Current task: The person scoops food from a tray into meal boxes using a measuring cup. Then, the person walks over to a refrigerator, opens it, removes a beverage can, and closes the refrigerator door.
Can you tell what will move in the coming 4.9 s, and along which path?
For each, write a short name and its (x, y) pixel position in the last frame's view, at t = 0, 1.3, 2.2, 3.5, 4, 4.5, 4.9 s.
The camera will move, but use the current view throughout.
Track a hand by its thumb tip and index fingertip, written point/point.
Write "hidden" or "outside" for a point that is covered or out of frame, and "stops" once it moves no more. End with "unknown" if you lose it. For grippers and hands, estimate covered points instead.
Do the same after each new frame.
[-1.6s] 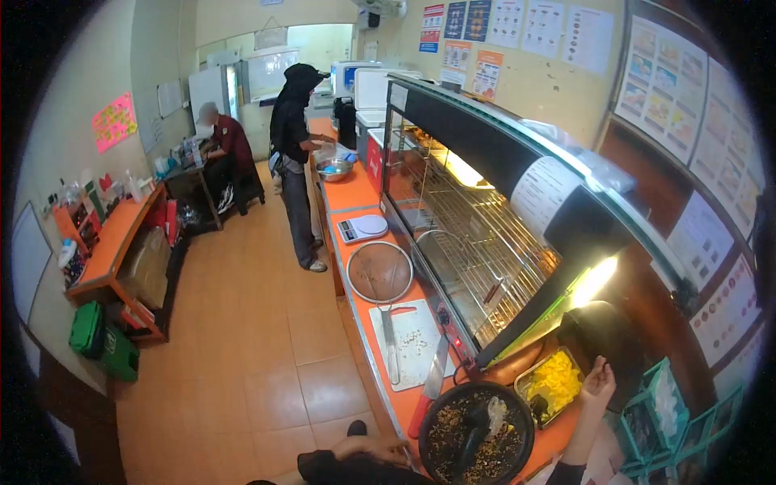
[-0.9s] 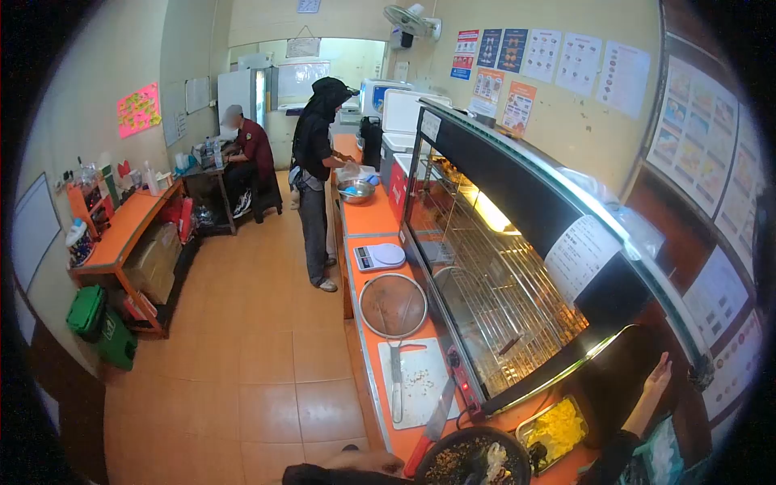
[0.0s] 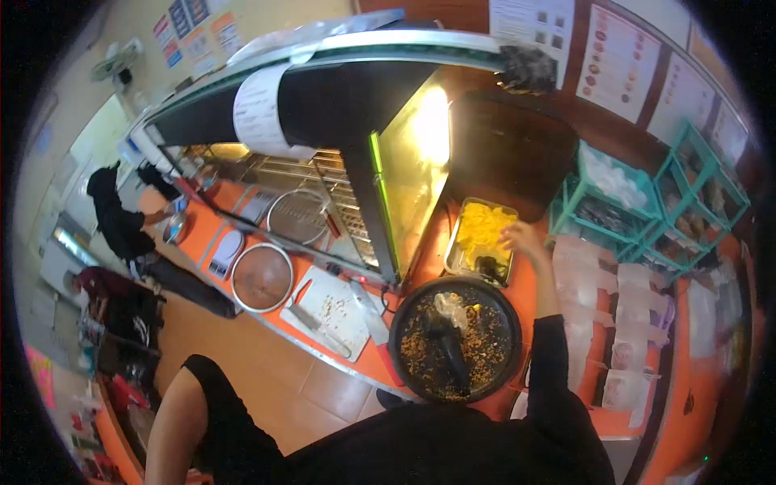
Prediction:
black measuring cup: (487, 266) (498, 270) (500, 252) (492, 275) (495, 268) (497, 247) (489, 261)
right hand: (503, 232)/(500, 232) (508, 272)/(497, 262) (500, 263)/(509, 243) (500, 281)/(499, 272) (498, 268)/(497, 267) (501, 262)/(501, 246) (500, 272)/(495, 257)

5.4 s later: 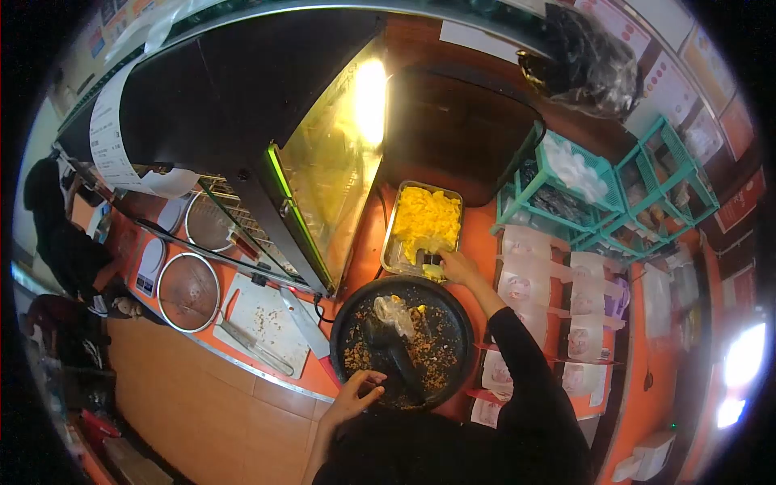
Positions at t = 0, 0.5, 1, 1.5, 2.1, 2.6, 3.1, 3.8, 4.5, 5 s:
black measuring cup: (435, 259) (435, 272) (438, 261) (468, 224) (517, 247) (517, 250) (493, 231) (423, 246) (437, 268) (434, 267)
left hand: (383, 390)/(384, 378) (386, 390)/(388, 380) (389, 393)/(391, 383) (461, 358)/(466, 341) (520, 314)/(526, 300) (518, 313)/(523, 299) (519, 315)/(518, 294) (458, 364)/(453, 345) (460, 370)/(458, 355) (459, 374)/(458, 358)
right hand: (441, 262)/(438, 251) (450, 283)/(442, 266) (445, 255)/(443, 255) (485, 223)/(483, 232) (522, 251)/(521, 249) (527, 254)/(521, 242) (503, 239)/(497, 224) (433, 266)/(427, 239) (449, 284)/(442, 260) (441, 268)/(440, 260)

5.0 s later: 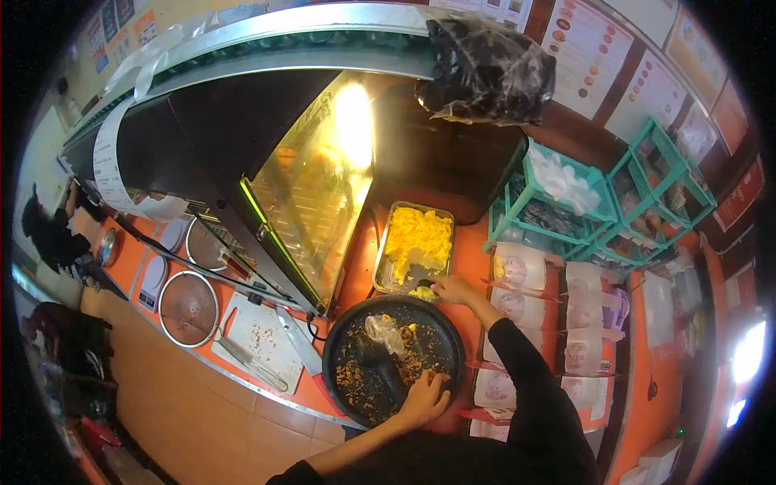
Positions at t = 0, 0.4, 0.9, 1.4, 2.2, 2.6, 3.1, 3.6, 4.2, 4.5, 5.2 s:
black measuring cup: (426, 286) (425, 268) (426, 262) (429, 265) (420, 283) (424, 289) (430, 265) (462, 258) (496, 308) (509, 302) (496, 302)
left hand: (447, 391)/(447, 375) (447, 391)/(448, 378) (454, 393)/(458, 388) (455, 389)/(459, 384) (454, 394)/(458, 390) (453, 396)/(456, 391) (457, 384)/(460, 379) (505, 339)/(505, 303) (498, 363)/(504, 340) stops
right hand: (432, 286)/(431, 279) (434, 263)/(433, 268) (438, 258)/(437, 264) (437, 262)/(435, 265) (427, 287)/(427, 277) (433, 291)/(432, 281) (438, 260)/(435, 264) (480, 255)/(483, 266) (513, 304)/(506, 309) (517, 301)/(512, 305) (505, 306)/(504, 297)

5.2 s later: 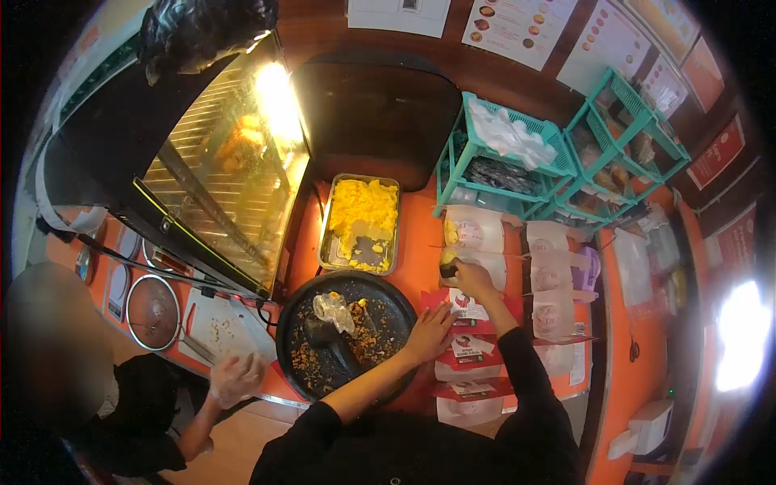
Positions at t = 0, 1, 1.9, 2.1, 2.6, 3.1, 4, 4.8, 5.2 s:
black measuring cup: (449, 269) (403, 239) (361, 255) (372, 257) (377, 261) (375, 261) (377, 249) (379, 255) (377, 262)
left hand: (452, 336)/(457, 311) (447, 333)/(445, 305) (423, 356)/(417, 332) stops
right hand: (459, 273)/(457, 263) (417, 245)/(414, 230) (363, 262)/(358, 246) (379, 260)/(370, 247) (386, 271)/(376, 256) (386, 266)/(375, 253) (401, 256)/(378, 244) (392, 261)/(385, 247) (393, 273)/(379, 255)

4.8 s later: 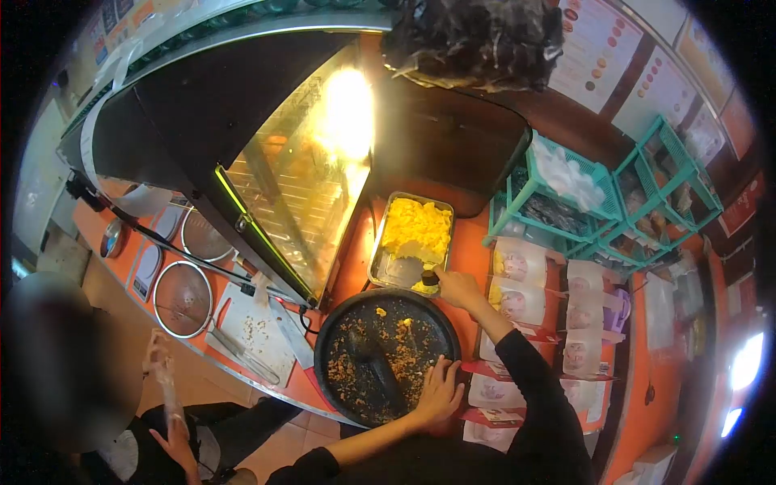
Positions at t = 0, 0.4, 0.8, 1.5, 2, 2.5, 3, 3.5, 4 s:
black measuring cup: (430, 278) (427, 284) (427, 280) (427, 282) (426, 269) (423, 278) (428, 276) (449, 273) (501, 337)
red and white paper meal box: (495, 346) (495, 346) (495, 346) (495, 346) (495, 346) (495, 346) (495, 346) (495, 346) (523, 341)
left hand: (462, 384)/(457, 361) (463, 385)/(457, 361) (462, 375)/(455, 352) (461, 380)/(456, 358) (454, 358)/(450, 345) (451, 337)/(453, 330) (456, 342)/(456, 334) (485, 364)/(491, 338) (482, 376)/(485, 314)
right hand: (442, 285)/(437, 271) (442, 296)/(430, 277) (433, 285)/(425, 270) (435, 290)/(425, 278) (427, 271)/(433, 267) (436, 284)/(426, 269) (431, 279)/(432, 277) (463, 268)/(464, 277) (506, 353)/(504, 344)

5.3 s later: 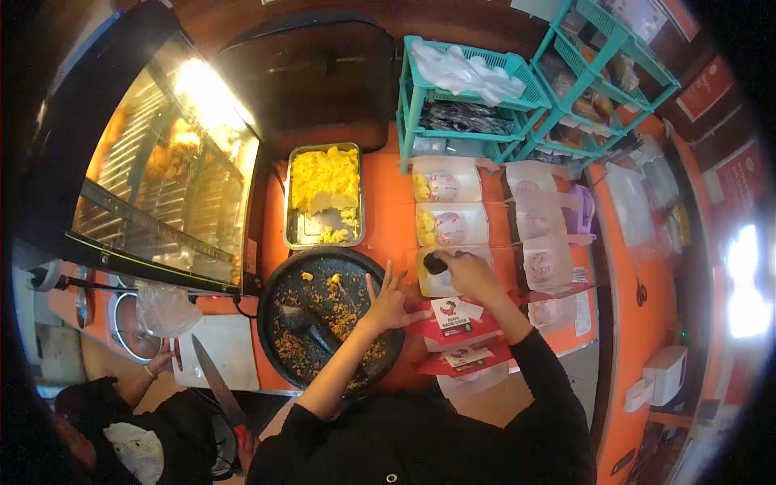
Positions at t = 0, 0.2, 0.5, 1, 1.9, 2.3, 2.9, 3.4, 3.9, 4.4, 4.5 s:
black measuring cup: (435, 263) (431, 272) (437, 242) (448, 228) (367, 210) (347, 215) (344, 213) (437, 275) (440, 261) stops
left hand: (429, 319)/(416, 282) (429, 314)/(417, 283) (403, 300)/(400, 287) (426, 284)/(427, 259) (372, 294)/(376, 288) (357, 319)/(358, 311) (363, 318)/(364, 309) (402, 271)/(410, 247) (411, 285)/(409, 280) (390, 259)/(389, 259) (378, 246)/(377, 246)
right hand: (449, 274)/(436, 258) (449, 275)/(435, 257) (464, 246)/(449, 234) (460, 228)/(460, 225) (383, 211)/(378, 207) (351, 213)/(343, 206) (349, 206)/(355, 213) (451, 263)/(452, 265) (459, 273)/(453, 253) (469, 271)/(460, 252) (467, 271)/(459, 251)

